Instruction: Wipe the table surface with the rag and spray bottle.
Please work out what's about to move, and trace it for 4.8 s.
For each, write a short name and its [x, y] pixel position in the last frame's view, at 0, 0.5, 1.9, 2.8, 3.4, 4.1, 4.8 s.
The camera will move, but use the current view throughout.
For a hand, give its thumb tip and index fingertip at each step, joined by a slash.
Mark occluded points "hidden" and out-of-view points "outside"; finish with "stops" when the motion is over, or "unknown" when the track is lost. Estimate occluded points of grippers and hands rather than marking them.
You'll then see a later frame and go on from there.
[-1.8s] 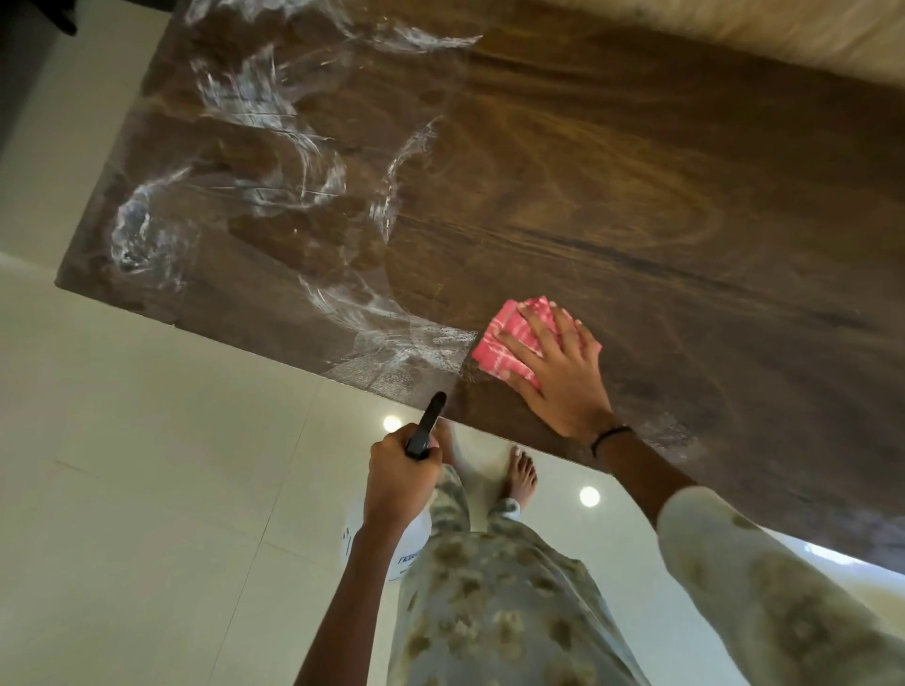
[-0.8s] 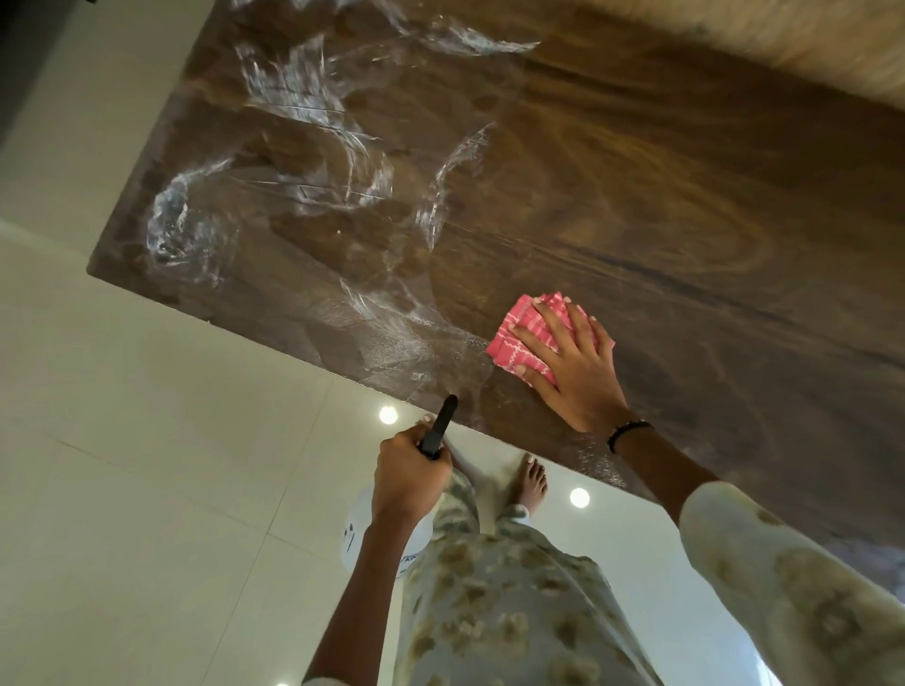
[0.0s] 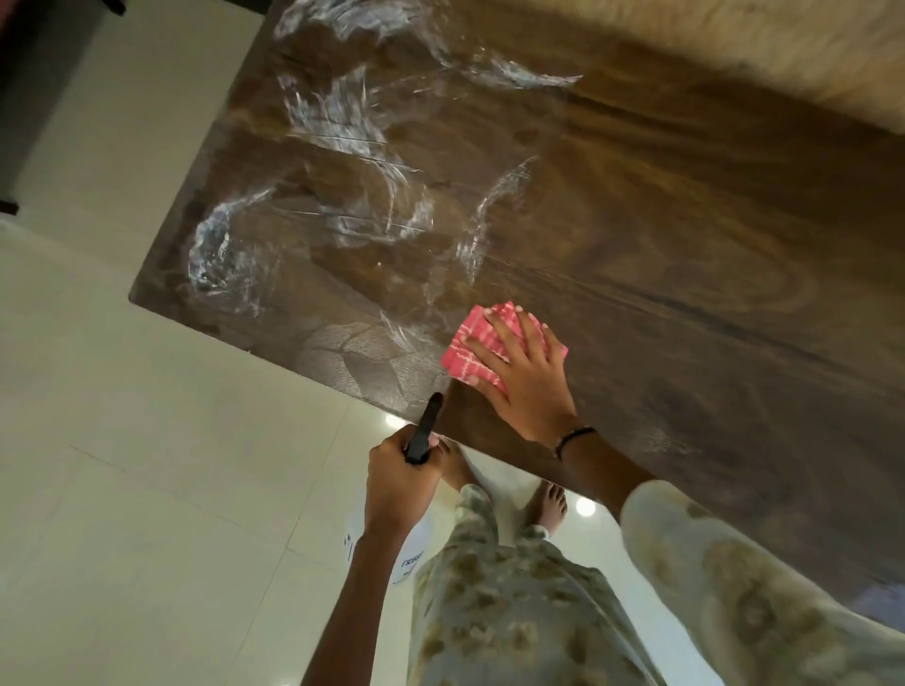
red checkered rag: [498, 347] [495, 386] [379, 348] [519, 204] [492, 206] [528, 188] [561, 134]
white spray bottle with black trigger: [399, 506] [368, 499] [320, 436] [374, 325] [367, 298] [406, 219] [400, 185]
left hand: [432, 440]/[429, 456] [400, 439]/[396, 455] [355, 383]/[351, 390] [416, 286]/[415, 289] [406, 249]/[405, 255] [458, 193]/[452, 193] [450, 152]/[446, 151]
right hand: [476, 377]/[474, 341] [483, 417]/[468, 378] [364, 383]/[354, 366] [498, 228]/[504, 198] [478, 230]/[470, 200] [510, 209]/[508, 181] [542, 152]/[548, 122]

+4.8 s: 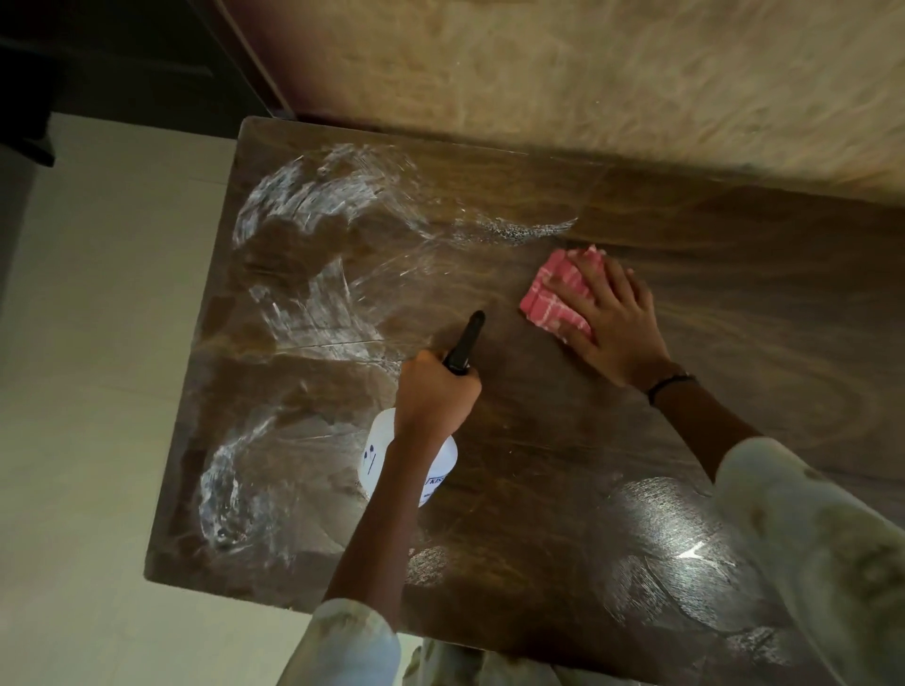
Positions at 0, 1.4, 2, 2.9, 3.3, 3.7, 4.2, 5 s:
red checkered rag: [573, 294] [568, 269] [498, 199] [496, 257] [490, 240] [401, 170] [403, 167] [370, 182]
white spray bottle with black trigger: [421, 427] [465, 322] [420, 323] [346, 327] [329, 319] [306, 323] [266, 327] [236, 311]
left hand: [465, 366]/[464, 381] [525, 272]/[516, 269] [459, 267]/[461, 271] [386, 268]/[387, 271] [369, 259]/[367, 257] [338, 256]/[336, 259] [298, 259]/[283, 258] [260, 245]/[263, 243]
right hand: [558, 320]/[553, 278] [554, 295]/[542, 259] [475, 230]/[476, 197] [482, 284]/[469, 249] [477, 269]/[469, 234] [373, 197]/[377, 163] [381, 189]/[384, 151] [356, 207]/[355, 173]

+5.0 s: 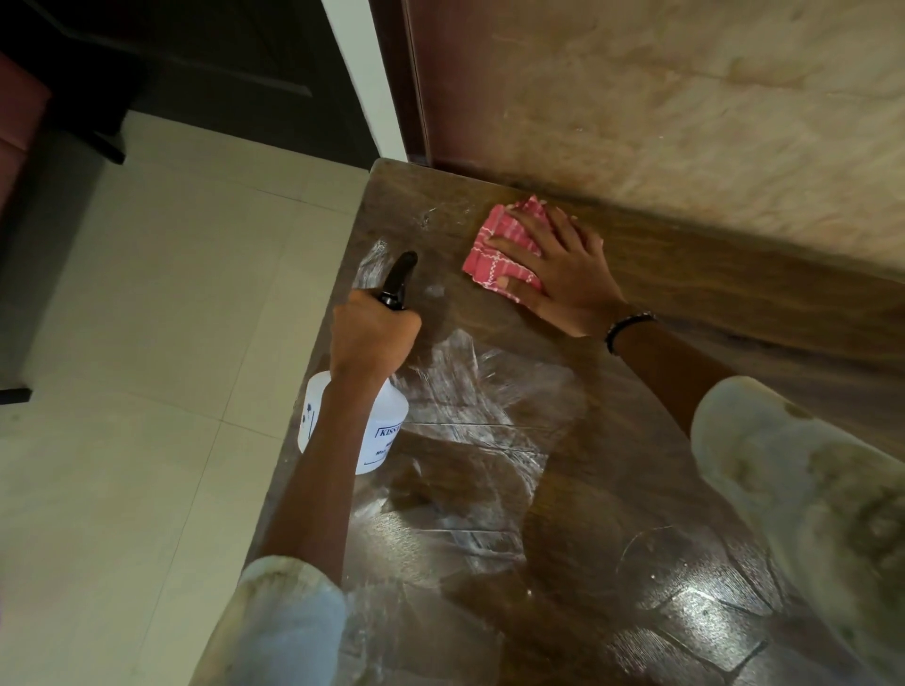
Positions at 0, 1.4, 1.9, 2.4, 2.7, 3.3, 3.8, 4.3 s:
red checkered rag: [519, 249] [409, 281] [532, 294] [532, 315] [507, 427] [509, 456] [513, 375] [446, 325]
white spray bottle with black trigger: [366, 386] [321, 457] [432, 549] [438, 566] [433, 590] [425, 625] [355, 575] [299, 535]
left hand: [401, 314]/[402, 310] [359, 378]/[360, 383] [486, 485]/[484, 500] [483, 495]/[487, 503] [473, 508]/[482, 520] [456, 527]/[465, 537] [393, 488]/[390, 488] [340, 446]/[335, 458]
right hand: [502, 277]/[497, 234] [398, 316]/[386, 279] [516, 319]/[510, 274] [508, 346]/[502, 301] [500, 470]/[473, 430] [502, 500]/[474, 454] [494, 408]/[483, 359] [416, 353]/[422, 306]

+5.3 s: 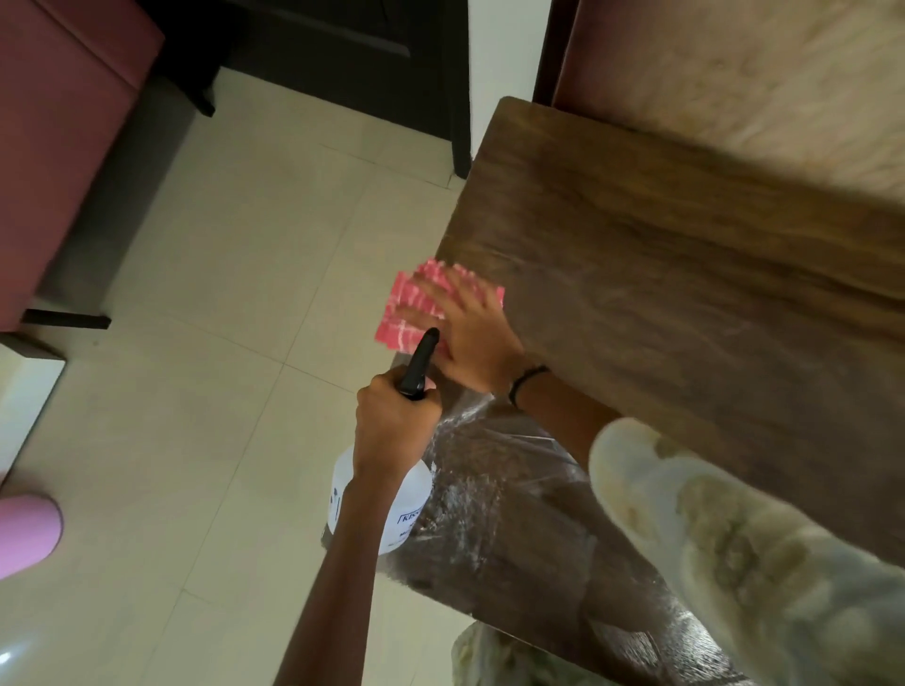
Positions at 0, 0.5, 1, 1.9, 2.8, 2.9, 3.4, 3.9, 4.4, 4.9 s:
red checkered rag: [436, 308] [488, 279] [632, 390] [557, 426] [561, 473] [552, 444] [507, 377] [468, 450] [393, 411] [499, 433]
white spray bottle with black trigger: [390, 460] [410, 507] [512, 604] [503, 637] [420, 637] [407, 629] [374, 581] [350, 595] [332, 609] [384, 665]
left hand: [427, 381]/[430, 390] [456, 426]/[455, 444] [566, 530]/[566, 548] [532, 544]/[546, 569] [459, 551]/[465, 567] [448, 550]/[454, 561] [412, 511]/[420, 512] [394, 522]/[397, 531] [379, 531]/[373, 546] [437, 587]/[434, 608]
right hand: [425, 338]/[405, 303] [462, 309]/[457, 270] [615, 423]/[601, 377] [537, 463]/[520, 418] [550, 514]/[526, 465] [539, 481]/[523, 431] [484, 406]/[484, 360] [454, 489]/[436, 445] [369, 449]/[360, 404] [474, 467]/[470, 418]

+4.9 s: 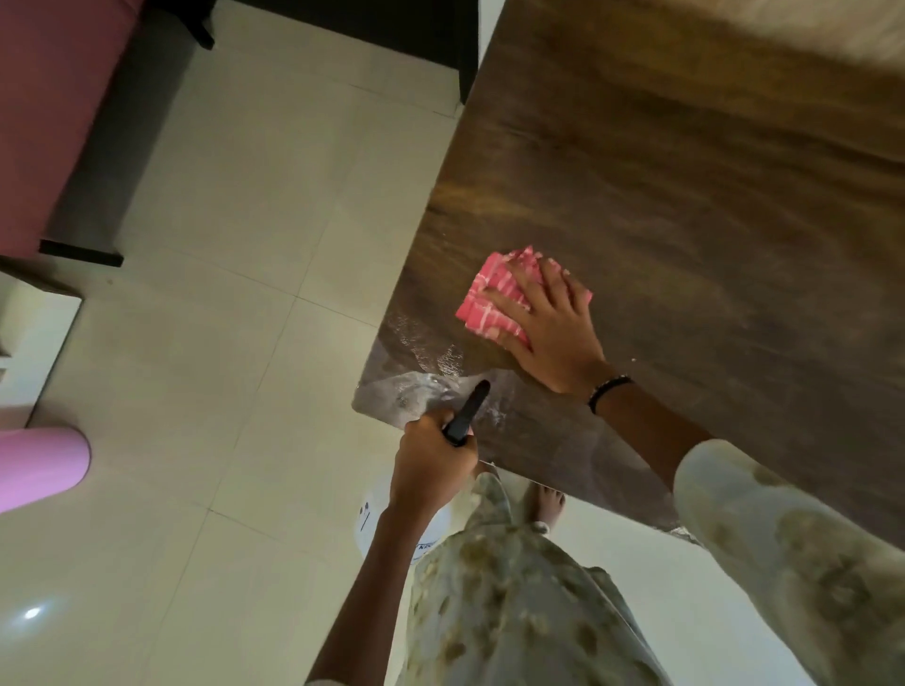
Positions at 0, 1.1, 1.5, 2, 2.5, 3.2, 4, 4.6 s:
red checkered rag: [518, 297] [551, 448] [544, 390] [554, 415] [450, 369] [408, 323] [477, 281] [762, 326]
white spray bottle with black trigger: [417, 491] [444, 574] [435, 576] [392, 551] [348, 526] [315, 516] [356, 399] [440, 382]
left hand: [462, 430]/[461, 445] [480, 501]/[477, 526] [467, 492]/[466, 525] [421, 481]/[421, 504] [372, 449]/[369, 476] [345, 441]/[331, 470] [397, 328]/[396, 347] [493, 324]/[488, 332]
right hand: [494, 328]/[489, 287] [533, 489]/[515, 445] [516, 423]/[512, 384] [534, 446]/[524, 401] [426, 401]/[424, 364] [384, 354]/[382, 315] [459, 309]/[454, 270] [729, 331]/[757, 305]

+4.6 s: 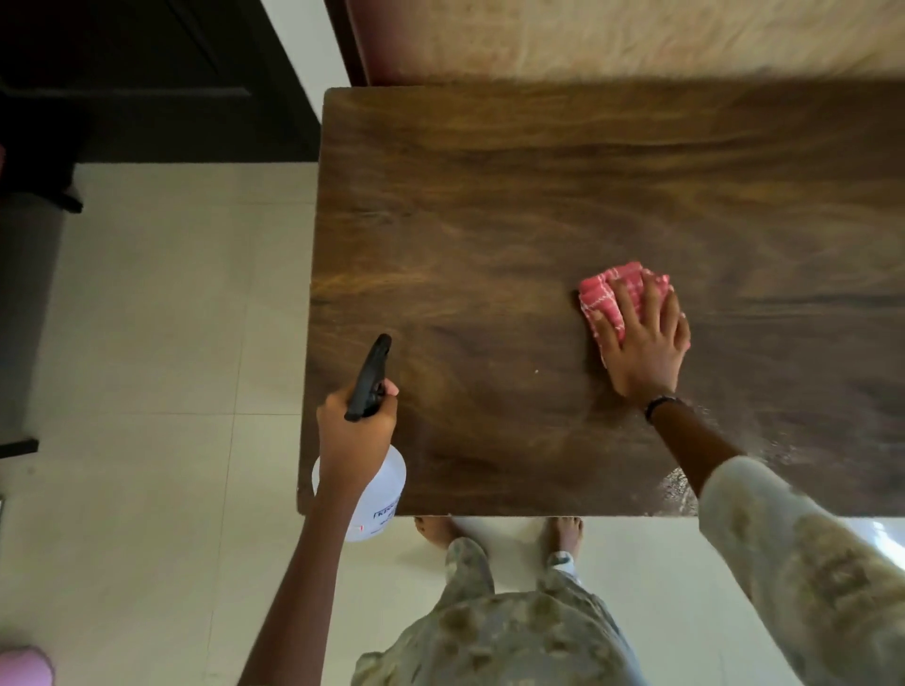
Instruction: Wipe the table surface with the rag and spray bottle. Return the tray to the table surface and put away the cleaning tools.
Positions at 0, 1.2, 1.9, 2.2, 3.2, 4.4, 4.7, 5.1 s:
red checkered rag: [625, 306] [586, 456] [390, 488] [457, 418] [415, 439] [384, 428] stops
white spray bottle with black trigger: [361, 461] [340, 483] [266, 460] [301, 457] [320, 454] [308, 447] stops
left hand: [392, 389]/[392, 398] [353, 445]/[350, 422] [257, 431]/[253, 398] [296, 430]/[287, 401] [350, 440]/[267, 403] outside outside outside
right hand: [601, 319]/[617, 288] [549, 472]/[579, 438] [375, 534]/[351, 500] [427, 452]/[434, 407] [399, 460]/[402, 423] outside outside outside

